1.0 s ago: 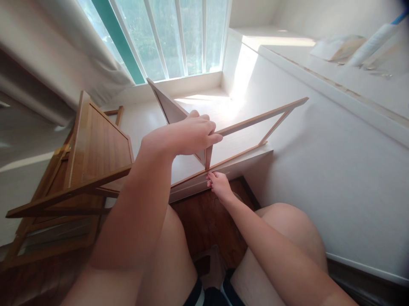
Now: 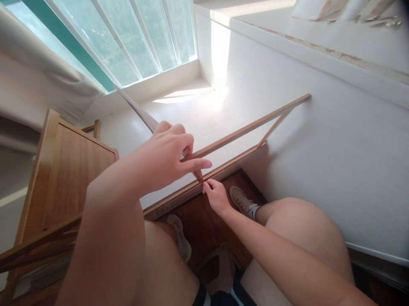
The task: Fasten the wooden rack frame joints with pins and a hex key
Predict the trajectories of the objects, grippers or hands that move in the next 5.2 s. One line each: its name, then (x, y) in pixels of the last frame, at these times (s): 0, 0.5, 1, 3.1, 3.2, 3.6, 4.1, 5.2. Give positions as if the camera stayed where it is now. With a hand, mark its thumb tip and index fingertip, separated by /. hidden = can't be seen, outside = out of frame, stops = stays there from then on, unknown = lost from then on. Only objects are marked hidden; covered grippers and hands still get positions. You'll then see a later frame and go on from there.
wooden rack frame: (195, 162) (191, 157) (192, 157) (196, 151) (195, 153) (193, 153) stops
wooden shelf panel: (147, 119) (141, 115) (148, 112) (164, 115) stops
left hand: (209, 163)/(184, 161) (203, 153)/(176, 153) (197, 149)/(177, 154) (186, 156)/(184, 154) (185, 157)/(183, 154) (185, 154)/(181, 153) (182, 160)/(185, 152) (186, 155)/(190, 151)
right hand: (204, 183)/(205, 193) (203, 176)/(202, 185) (201, 179)/(202, 189) (201, 180)/(200, 187) (201, 180)/(199, 186) (200, 183)/(197, 185) stops

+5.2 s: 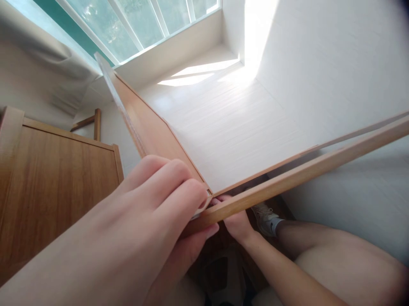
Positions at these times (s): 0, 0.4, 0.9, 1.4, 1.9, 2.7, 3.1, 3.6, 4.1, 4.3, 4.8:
wooden rack frame: (211, 215) (216, 222) (182, 254) (184, 251) (182, 257) (181, 254) (185, 251) (184, 254) (186, 249) stops
wooden shelf panel: (152, 136) (112, 150) (98, 170) (79, 175) (74, 181) (78, 176) (84, 174) (79, 178) (86, 174) stops
left hand: (198, 222)/(207, 219) (210, 226)/(197, 222) (198, 265)/(202, 226) (207, 257)/(197, 227) (208, 264)/(193, 236) (206, 264)/(196, 234) (209, 260)/(200, 227) (209, 262)/(198, 233) (210, 257)/(199, 226) stops
right hand: (213, 200)/(210, 205) (213, 202)/(214, 210) (211, 207)/(214, 207) (212, 207)/(214, 209) (213, 207)/(215, 208) (213, 204)/(210, 209) (213, 207)/(219, 206) (213, 210)/(217, 207) (212, 208)/(216, 207) (213, 208)/(221, 206) (212, 208)/(220, 206)

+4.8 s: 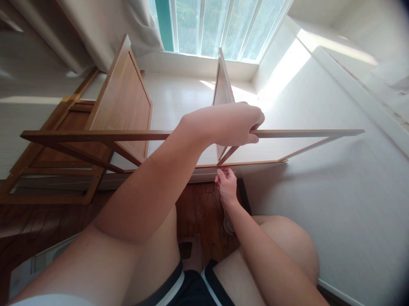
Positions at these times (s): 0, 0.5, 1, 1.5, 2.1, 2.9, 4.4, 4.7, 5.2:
wooden rack frame: (231, 150) (232, 150) (231, 151) (237, 149) (245, 147) stops
wooden shelf panel: (224, 91) (223, 91) (225, 90) (235, 88) (248, 89) stops
metal hex key: hidden hidden hidden (221, 181) (221, 183) (224, 175) stops
right hand: (218, 168)/(220, 172) (222, 167)/(218, 173) (210, 181)/(209, 181) (219, 185)/(216, 178) (221, 187)/(216, 182) (220, 180)/(220, 182) stops

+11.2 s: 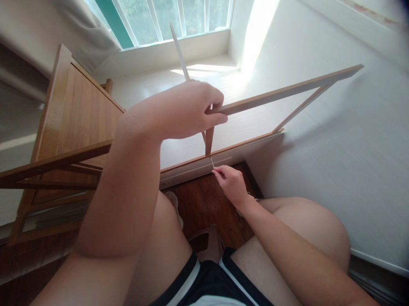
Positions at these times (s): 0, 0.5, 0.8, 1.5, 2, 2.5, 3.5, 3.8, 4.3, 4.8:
wooden shelf panel: (185, 72) (186, 73) (184, 70) (176, 70) (178, 70) (178, 71) (178, 71) (178, 73) (178, 70) (177, 61)
left hand: (225, 121)/(209, 125) (226, 121)/(209, 124) (226, 120)/(207, 126) (223, 119)/(202, 124) (223, 119)/(203, 124) (223, 120)/(203, 124) (225, 120)/(202, 124) (225, 120)/(202, 124) (224, 121)/(204, 123) (235, 118)/(218, 120)
right hand: (215, 172)/(212, 173) (213, 171)/(210, 169) (209, 173)/(207, 172) (211, 173)/(207, 172) (211, 173)/(207, 172) (213, 173)/(207, 172) (213, 169)/(213, 175) (212, 169)/(212, 176) (209, 175)/(209, 181) (209, 174)/(209, 180)

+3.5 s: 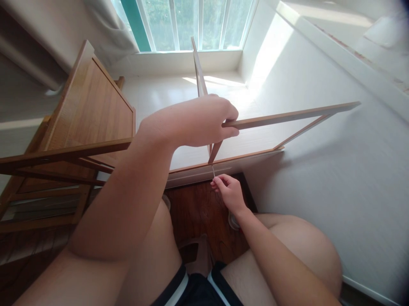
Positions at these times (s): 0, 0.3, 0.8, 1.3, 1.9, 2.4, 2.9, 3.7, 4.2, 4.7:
wooden rack frame: (216, 148) (216, 148) (217, 148) (220, 147) (222, 144) (219, 140) (242, 124) (219, 134) stops
wooden shelf panel: (202, 84) (202, 86) (203, 84) (204, 76) (215, 73) (205, 66) (206, 82) (211, 106) stops
metal hex key: (213, 172) (214, 173) (211, 177) (211, 177) (214, 175) (202, 59) (190, 72) stops
left hand: (238, 134)/(215, 135) (238, 135)/(215, 135) (238, 135)/(217, 134) (249, 134)/(230, 133) (249, 130)/(238, 122) (240, 129)/(236, 123) (262, 173)/(275, 155) unknown
right hand: (215, 178)/(213, 184) (214, 178)/(212, 184) (211, 183)/(209, 189) (211, 182)/(209, 189) (216, 184)/(215, 191) (215, 42)/(219, 63) (201, 79)/(210, 90) stops

